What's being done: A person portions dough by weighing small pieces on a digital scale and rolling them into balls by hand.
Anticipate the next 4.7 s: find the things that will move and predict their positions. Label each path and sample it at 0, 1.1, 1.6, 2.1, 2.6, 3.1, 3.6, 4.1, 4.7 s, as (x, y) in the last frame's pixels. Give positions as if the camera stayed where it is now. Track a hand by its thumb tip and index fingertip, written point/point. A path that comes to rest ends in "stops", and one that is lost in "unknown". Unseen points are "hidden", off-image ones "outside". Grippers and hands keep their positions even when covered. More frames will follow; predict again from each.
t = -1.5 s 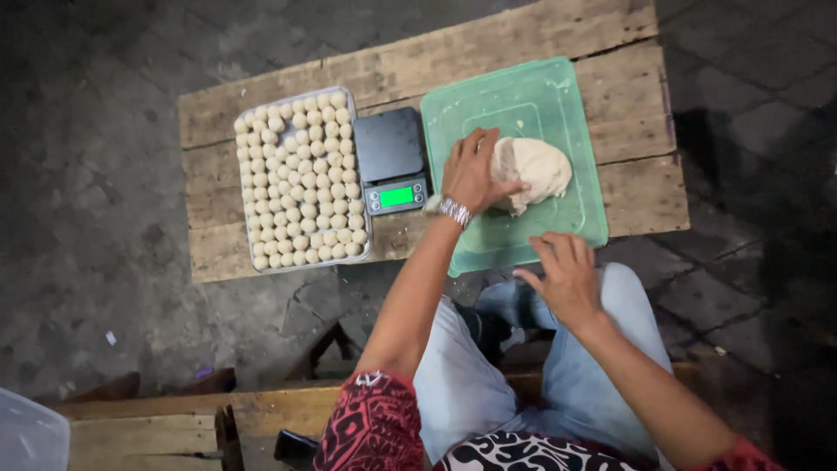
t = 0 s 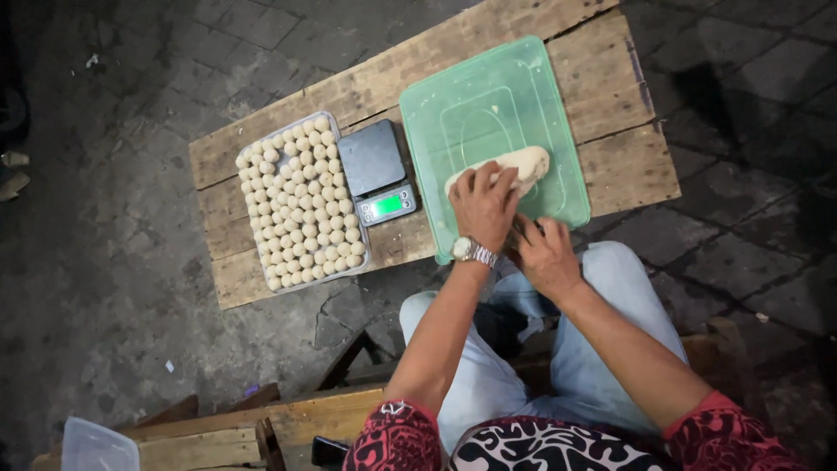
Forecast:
large lump of dough: (500, 175) (512, 207) (515, 207) (508, 207) (504, 207) stops
small dough piece: hidden hidden hidden (560, 202) (575, 183) (519, 261) (492, 295) (477, 296) (375, 164)
left hand: (515, 195)/(514, 172) (507, 241)/(468, 203) (538, 232)/(530, 184) (540, 211)/(547, 193) (539, 223)/(522, 171) (504, 273)/(500, 255) (490, 317)/(483, 300) (471, 311)/(467, 295) (370, 170)/(360, 163)
right hand: (518, 238)/(513, 231) (514, 241)/(513, 203) (550, 211)/(552, 191) (555, 202)/(566, 190) (573, 194)/(580, 173) (525, 268)/(529, 252) (500, 308)/(501, 287) (482, 303)/(483, 292) (524, 311)/(523, 297)

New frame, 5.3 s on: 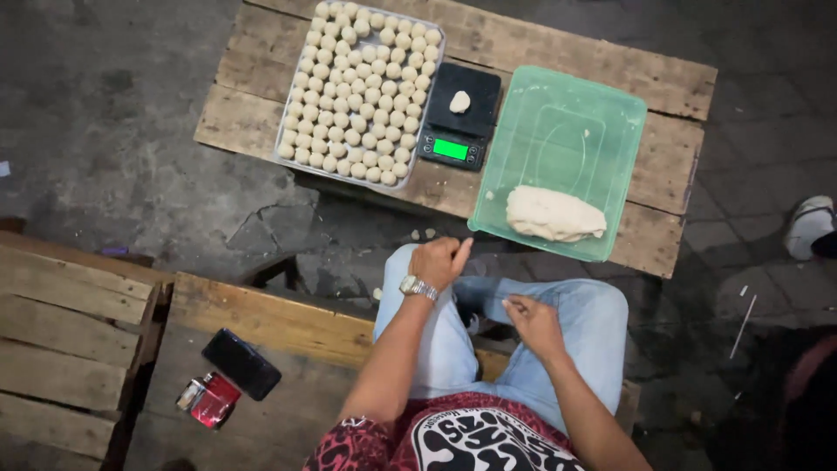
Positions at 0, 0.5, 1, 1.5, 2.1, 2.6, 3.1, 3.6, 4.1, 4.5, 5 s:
right hand: (504, 303)/(506, 300) (507, 300)/(509, 306) (592, 240)/(604, 235) (602, 232)/(611, 231) (600, 239)/(608, 237) (611, 253)/(602, 240) (596, 213)/(605, 205) (470, 96)/(472, 93) (470, 93)/(463, 88) (500, 96)/(495, 89) (510, 128)/(511, 124)

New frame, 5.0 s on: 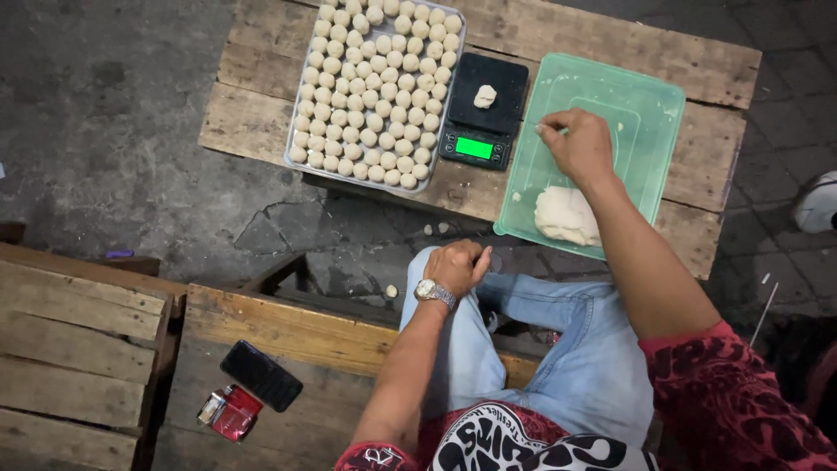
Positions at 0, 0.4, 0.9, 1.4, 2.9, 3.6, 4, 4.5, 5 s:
small dough piece: (484, 97) (484, 97) (482, 94) (523, 174) (540, 313) (543, 311) (524, 336) (531, 336) (538, 336)
left hand: (492, 253)/(475, 262) (492, 252)/(475, 262) (490, 248)/(472, 261) (491, 246)/(477, 253) (555, 341)/(550, 320) (556, 342)/(555, 314) (532, 312)/(546, 295) (518, 333)/(544, 298) (513, 345)/(520, 294)
right hand: (543, 129)/(543, 123) (522, 117)/(520, 108) (483, 99)/(490, 91) (536, 183)/(532, 183) (576, 347)/(582, 332) (568, 338)/(570, 316) (542, 377)/(549, 359) (524, 418)/(516, 349) (490, 433)/(475, 367)

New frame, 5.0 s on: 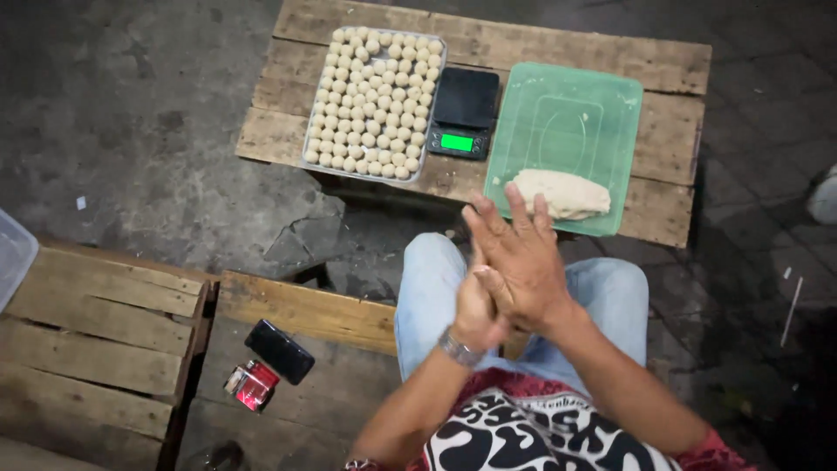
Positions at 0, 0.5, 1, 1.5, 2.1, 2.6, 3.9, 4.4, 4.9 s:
small dough piece: (504, 273) (506, 267) hidden hidden (379, 50) (376, 35) hidden hidden hidden
left hand: (461, 251)/(465, 212) (500, 241)/(508, 215) (458, 253)/(498, 201) (461, 237)/(461, 226) (382, 58)/(374, 40) (376, 45)/(379, 32) (523, 192)/(516, 180) (521, 194)/(512, 190) (506, 173)/(494, 167)
right hand: (443, 320)/(427, 263) (523, 228)/(498, 181) (454, 305)/(435, 242) (552, 251)/(551, 224) (598, 236)/(595, 228) (593, 229)/(591, 223) (538, 202)/(552, 166) (539, 198)/(550, 169) (538, 194)/(548, 166)

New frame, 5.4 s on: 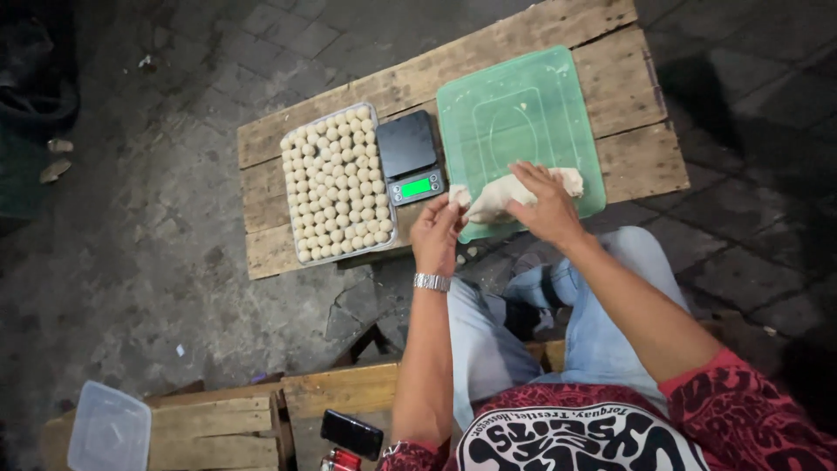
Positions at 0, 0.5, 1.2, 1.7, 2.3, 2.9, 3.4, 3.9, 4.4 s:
small dough piece: (459, 196) (485, 211) (410, 147) (405, 142) stops
left hand: (457, 204)/(448, 195) (478, 217)/(469, 207) (401, 151)/(396, 144) (457, 268)/(449, 281) (449, 257)/(446, 266) (481, 219)/(476, 215) (458, 209)/(453, 205) (432, 198)/(430, 192) (405, 150)/(400, 147)
right hand: (506, 209)/(508, 169) (490, 210)/(493, 198) (585, 238)/(581, 236) (590, 233)/(590, 248) stops

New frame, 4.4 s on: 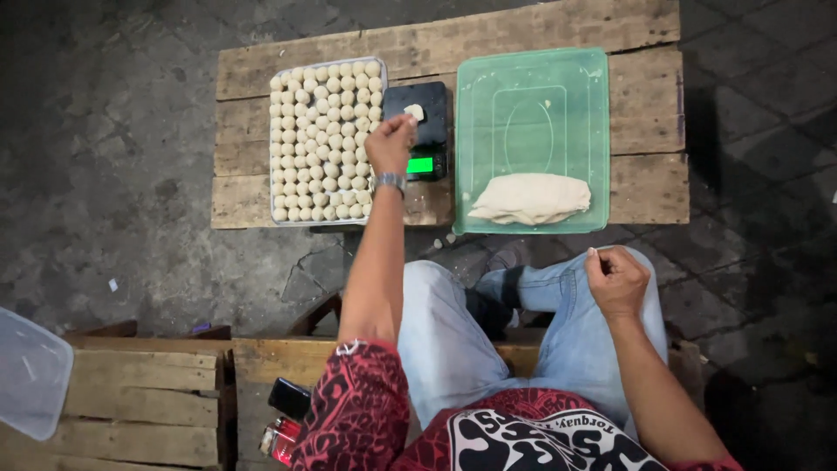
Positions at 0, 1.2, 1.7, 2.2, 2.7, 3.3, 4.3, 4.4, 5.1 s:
left hand: (416, 124)/(411, 119) (409, 113)/(412, 106) (399, 121)/(399, 111) (391, 125)/(392, 121) (477, 218)/(468, 206) (468, 198)/(464, 198) (406, 130)/(397, 111) (402, 132)/(399, 112) (415, 129)/(419, 110)

